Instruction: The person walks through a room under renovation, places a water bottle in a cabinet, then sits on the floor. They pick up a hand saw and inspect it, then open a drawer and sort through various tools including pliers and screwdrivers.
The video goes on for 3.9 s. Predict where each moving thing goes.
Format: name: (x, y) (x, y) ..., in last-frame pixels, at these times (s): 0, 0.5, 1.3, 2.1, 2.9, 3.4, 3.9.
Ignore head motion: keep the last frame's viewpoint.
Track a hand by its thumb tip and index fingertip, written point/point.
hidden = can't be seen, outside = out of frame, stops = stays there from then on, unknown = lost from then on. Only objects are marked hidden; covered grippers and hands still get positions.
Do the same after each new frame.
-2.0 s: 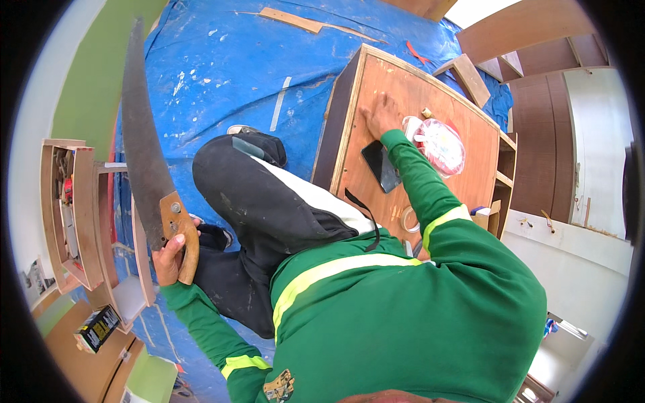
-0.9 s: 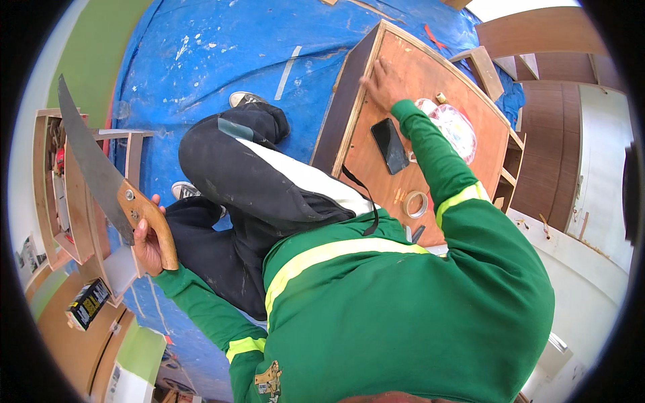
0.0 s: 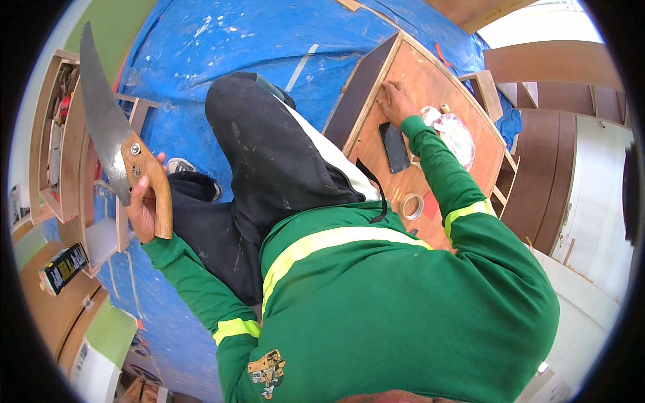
hand saw with wooden handle: (114, 139) (117, 136) (119, 136) (120, 137) (122, 132) stops
left hand: (141, 177)/(143, 155) (143, 176)/(144, 154) (148, 175)/(147, 154) (149, 176)/(150, 154) (153, 176)/(148, 153) (157, 176)/(150, 154) (159, 175)/(156, 151)
right hand: (378, 102)/(384, 83) (373, 118)/(372, 115) (374, 107)/(375, 109) (377, 111)/(377, 109) (372, 116)/(373, 113) (373, 114)/(374, 113) (374, 110)/(378, 113)

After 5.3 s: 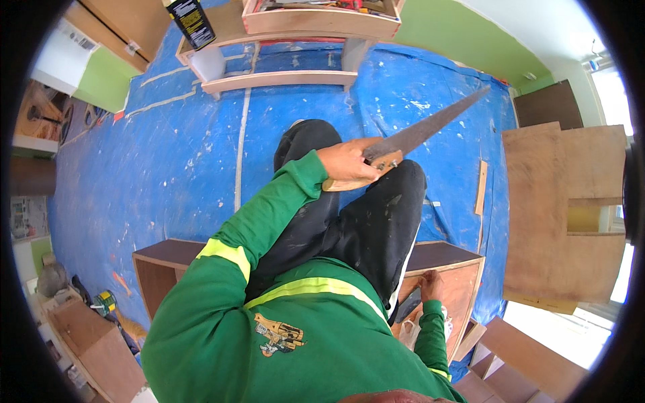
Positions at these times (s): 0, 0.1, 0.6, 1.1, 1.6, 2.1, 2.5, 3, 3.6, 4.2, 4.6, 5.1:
hand saw with wooden handle: (408, 139) (412, 144) (412, 146) (413, 145) (413, 146) (412, 145) (412, 147) (414, 146) (413, 148) (412, 148) (420, 143) (415, 156)
left hand: (379, 175)/(389, 148) (382, 179)/(394, 150) (384, 180)/(393, 150) (384, 181)/(391, 151) (384, 181)/(395, 154) (384, 181)/(393, 152) (384, 181)/(395, 152) (385, 181)/(395, 155) (386, 181)/(396, 155) (384, 181)/(391, 152) (384, 176)/(386, 162) (384, 180)/(387, 160)
right hand: (424, 279)/(424, 277) (425, 279)/(424, 277) (422, 276)/(423, 275) (427, 275)/(425, 275) (422, 278)/(424, 277) (426, 272)/(424, 275) (426, 276)/(425, 276) (426, 273)/(427, 273) (420, 276)/(424, 271) (428, 247)/(429, 249) (382, 204)/(389, 198) (354, 207)/(360, 203)

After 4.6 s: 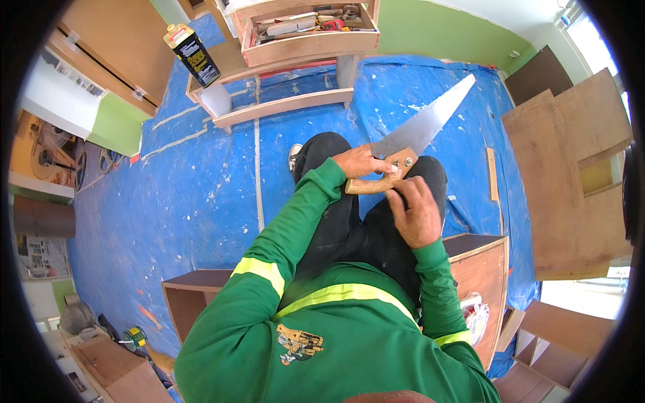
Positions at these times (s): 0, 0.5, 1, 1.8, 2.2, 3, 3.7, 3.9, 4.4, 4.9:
hand saw with wooden handle: (417, 135) (417, 148) (411, 131) (426, 92) (409, 83) (418, 81) (417, 79) (416, 78) (413, 79) (430, 84)
wooden toolbox with carrying handle: (307, 30) (307, 30) (307, 30) (307, 30) (307, 30) (306, 35) (307, 34) (311, 34) (309, 34) (334, 61)
left hand: (392, 171)/(392, 160) (393, 175)/(393, 159) (389, 161)/(388, 148) (402, 124)/(403, 118) (393, 114)/(390, 107) (297, 14)/(286, 9) (298, 15)/(287, 11) (301, 17)/(293, 12) (295, 13)/(289, 10) (318, 45)/(312, 41)
right hand: (394, 194)/(399, 187) (369, 205)/(375, 201) (368, 201)/(373, 198) (445, 97)/(431, 92) (422, 77)/(413, 75) (434, 75)/(424, 73) (433, 73)/(424, 70) (433, 72)/(424, 71) (428, 71)/(418, 70) (447, 79)/(441, 78)

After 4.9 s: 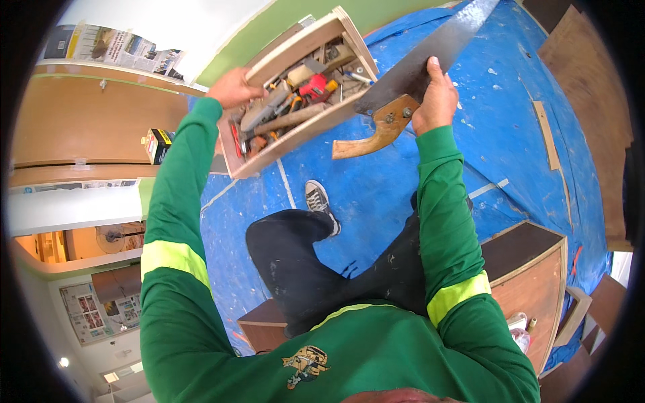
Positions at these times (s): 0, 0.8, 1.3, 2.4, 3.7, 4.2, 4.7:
hand saw with wooden handle: (413, 75) (479, 110) (445, 102) (436, 167) (445, 157) stops
wooden toolbox with carrying handle: (294, 96) (362, 184) (351, 188) stops
left hand: (265, 92)/(261, 87) (355, 179)/(347, 186) (347, 183)/(344, 191) (299, 179)/(298, 167) (296, 172)/(297, 163) stops
right hand: (433, 58)/(427, 58) (501, 86)/(492, 81) (480, 70)/(468, 64) (466, 99)/(441, 116) (468, 96)/(444, 114) (470, 96)/(444, 115) (465, 99)/(444, 116)

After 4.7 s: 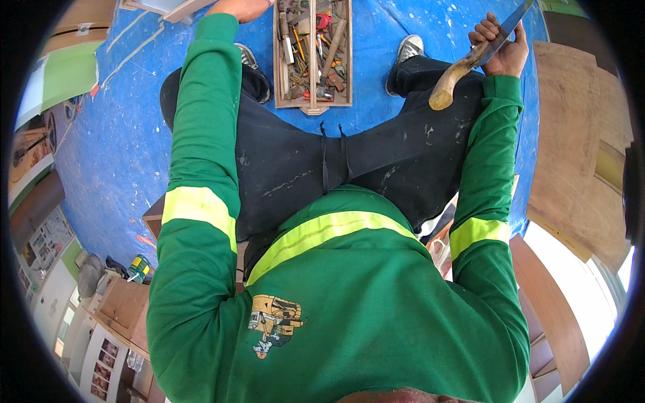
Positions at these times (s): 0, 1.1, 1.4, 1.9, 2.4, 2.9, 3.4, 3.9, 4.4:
hand saw with wooden handle: (491, 43) (461, 29) (414, 35) (380, 48) (376, 47) (376, 35) stops
hammer with wooden handle: (333, 50) (333, 50) (333, 50) (333, 50) (333, 50) (333, 36) (301, 46) stops
left hand: outside (269, 4)/outside outside outside outside outside outside outside (280, 0)/outside
right hand: (513, 21)/(490, 17) (488, 12)/(475, 10) (420, 33)/(420, 34) (386, 59)/(390, 59) (381, 57)/(387, 59) (328, 60)/(324, 65) (326, 46)/(329, 47) (340, 22)/(339, 20) (337, 22)/(338, 23)

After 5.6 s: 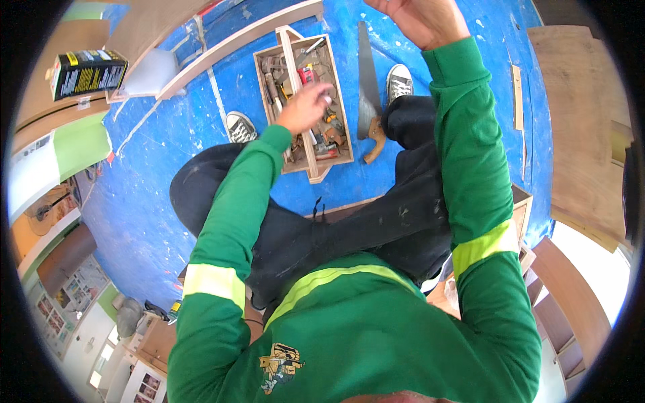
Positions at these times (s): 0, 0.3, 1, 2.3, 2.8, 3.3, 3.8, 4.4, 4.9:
yellow-handled pliers: (322, 105) (322, 105) (322, 105) (322, 105) (322, 105) (313, 80) (315, 77) hidden hidden
red tape measure: (307, 76) (307, 76) (307, 76) (307, 76) (307, 76) (307, 76) (307, 76) (310, 69) (310, 62)
left hand: (325, 96)/(328, 84) (322, 79)/(321, 74) (318, 65)/(315, 65) (326, 109)/(329, 116) (323, 117)/(322, 118) (321, 92)/(311, 88) (312, 92)/(305, 92) (312, 86)/(307, 86) (313, 78)/(306, 81)

